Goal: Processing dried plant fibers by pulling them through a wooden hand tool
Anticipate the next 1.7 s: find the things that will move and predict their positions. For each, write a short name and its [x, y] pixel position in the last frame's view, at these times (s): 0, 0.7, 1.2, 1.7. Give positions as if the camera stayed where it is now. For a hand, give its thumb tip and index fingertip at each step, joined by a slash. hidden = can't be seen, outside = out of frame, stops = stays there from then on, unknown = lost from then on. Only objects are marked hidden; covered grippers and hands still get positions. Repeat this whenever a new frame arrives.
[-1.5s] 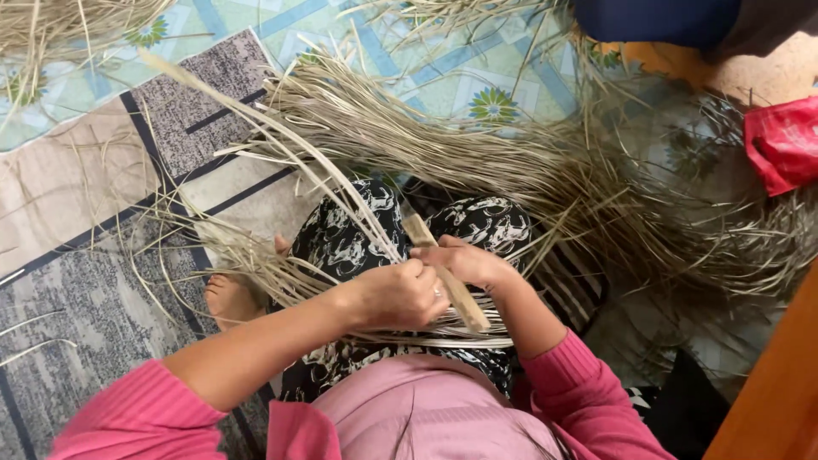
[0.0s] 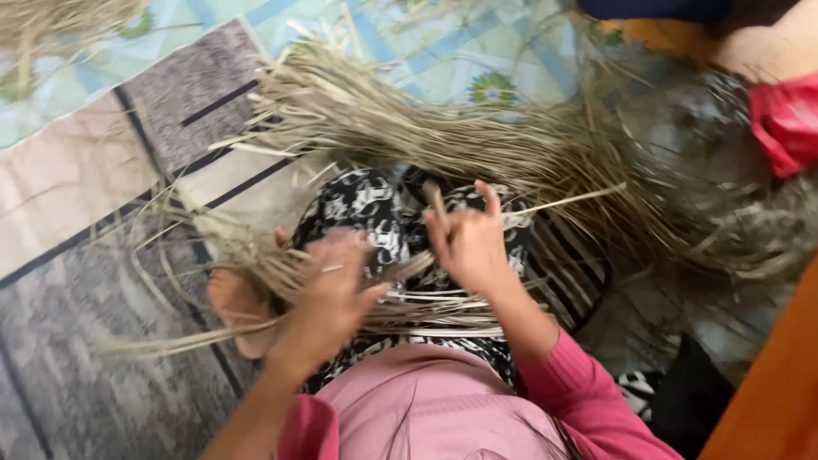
flat wooden hand tool: [440, 215] [492, 191] [528, 175] [503, 223]
long pale dried fiber strips: [403, 271] [425, 261] [462, 266] [403, 247]
left hand: [391, 290]/[367, 251] [425, 282]/[422, 290] [426, 322]/[418, 345] [404, 274]/[401, 294]
right hand: [426, 219]/[444, 245] [415, 250]/[436, 264] [513, 163]/[507, 188] [488, 196]/[464, 216]

